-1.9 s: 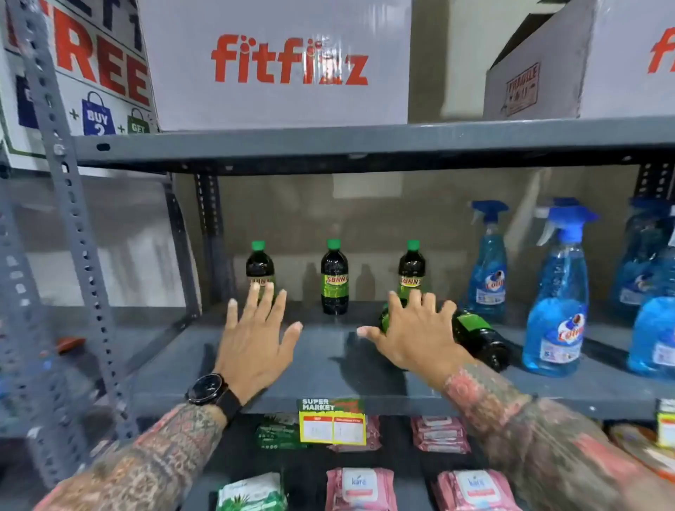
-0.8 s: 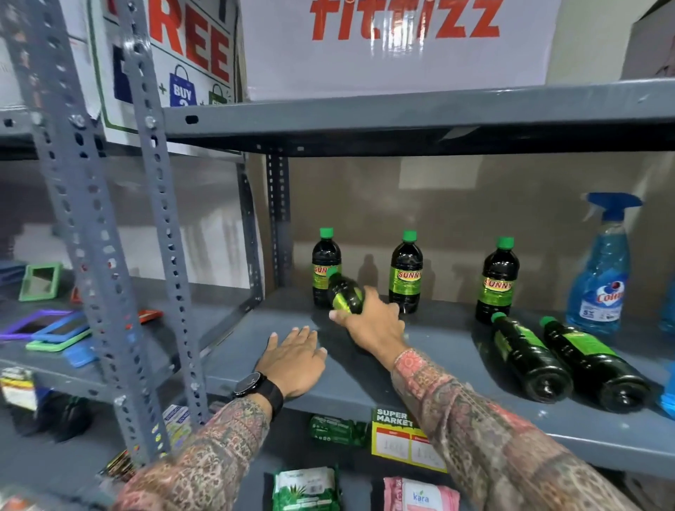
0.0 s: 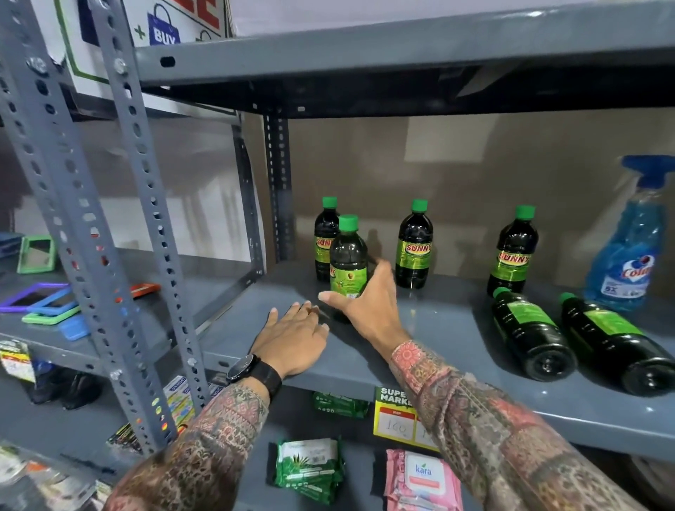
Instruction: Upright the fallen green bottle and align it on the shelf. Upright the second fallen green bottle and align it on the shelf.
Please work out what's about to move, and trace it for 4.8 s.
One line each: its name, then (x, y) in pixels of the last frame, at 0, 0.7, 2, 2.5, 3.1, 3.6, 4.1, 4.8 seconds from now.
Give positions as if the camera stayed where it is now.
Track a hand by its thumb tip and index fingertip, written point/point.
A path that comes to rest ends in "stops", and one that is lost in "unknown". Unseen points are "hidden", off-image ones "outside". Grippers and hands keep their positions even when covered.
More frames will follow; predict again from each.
dark green Sunny bottle with green cap: (530, 333) (530, 333) (536, 335) (435, 272) (434, 272) stops
left hand: (323, 323)/(315, 303) (324, 322)/(316, 303) (402, 338)/(389, 313) stops
right hand: (323, 296)/(367, 265) (326, 293)/(363, 272) (505, 325)/(532, 303) (420, 280)/(459, 248) (415, 296)/(460, 261) (414, 300)/(453, 270) (414, 297)/(442, 276) (560, 325)/(624, 302)

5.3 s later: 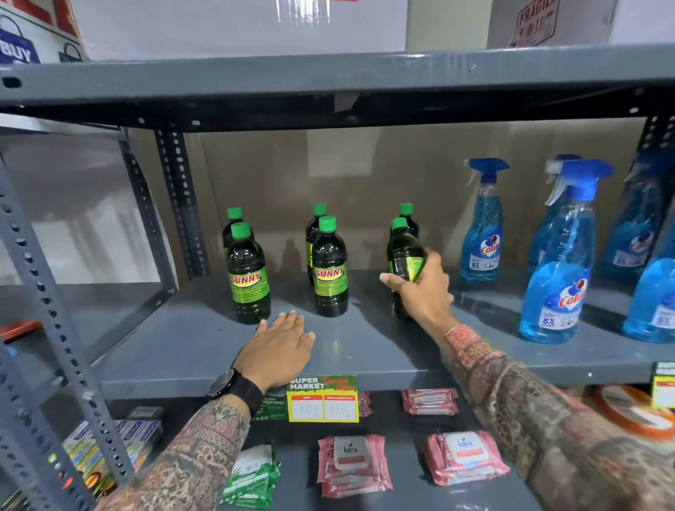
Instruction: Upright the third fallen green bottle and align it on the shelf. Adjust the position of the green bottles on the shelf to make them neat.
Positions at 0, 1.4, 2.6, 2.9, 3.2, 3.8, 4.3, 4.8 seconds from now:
dark green Sunny bottle with green cap: (248, 276) (248, 276) (248, 276) (248, 276) (248, 276) (246, 278) (239, 290) (239, 292)
left hand: (309, 331)/(299, 311) (309, 332)/(299, 311) (311, 332)/(300, 310) (276, 327)/(274, 312) (228, 289)/(215, 274) (245, 298)/(243, 271) (237, 316)/(236, 282) (306, 314)/(297, 288)
right hand: (380, 276)/(416, 255) (373, 288)/(411, 264) (381, 290)/(404, 271) (380, 285)/(391, 284) (245, 318)/(266, 277) (232, 325)/(255, 284) (224, 342)/(250, 287) (328, 326)/(357, 279)

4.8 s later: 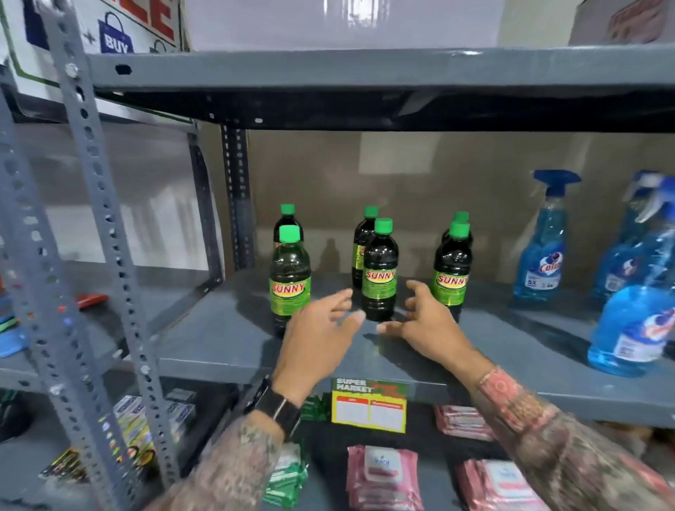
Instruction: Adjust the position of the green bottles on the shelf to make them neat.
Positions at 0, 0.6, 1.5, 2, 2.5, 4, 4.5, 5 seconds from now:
dark green Sunny bottle with green cap: (290, 284) (290, 284) (290, 284) (290, 284) (290, 284) (284, 284) (271, 284) (264, 286)
dark green Sunny bottle with green cap: (380, 272) (381, 274) (383, 288) stops
dark green Sunny bottle with green cap: (451, 274) (451, 274) (451, 274) (453, 274) (473, 282) (479, 293) stops
left hand: (360, 314)/(350, 287) (390, 292)/(387, 261) (391, 313)/(396, 296) (473, 291)/(441, 265) (484, 304)/(483, 279) (271, 288)/(282, 269) (248, 277)/(271, 282) (212, 295)/(216, 271)
right hand: (376, 329)/(407, 284) (375, 317)/(389, 283) (440, 340)/(453, 306) (452, 323)/(456, 285) (469, 331)/(472, 293) (286, 309)/(295, 284) (282, 281)/(268, 273) (295, 294)/(296, 281)

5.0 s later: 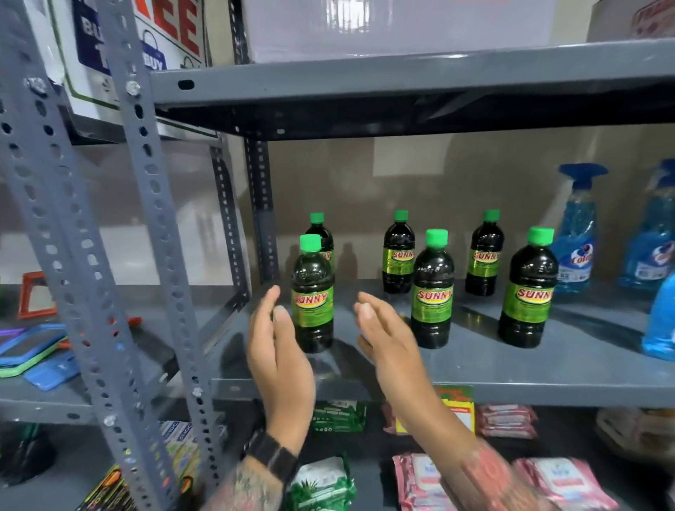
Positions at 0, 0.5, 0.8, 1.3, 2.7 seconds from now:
dark green Sunny bottle with green cap: (529, 290) (529, 290) (529, 290) (529, 290) (546, 293)
left hand: (277, 309)/(276, 284) (424, 279)/(427, 275) (417, 274)/(411, 278) (419, 275)/(406, 283) (532, 275)/(556, 284)
right hand: (363, 303)/(355, 290) (457, 283)/(444, 273) (440, 289)/(427, 275) (440, 286)/(424, 276) (578, 281)/(547, 279)

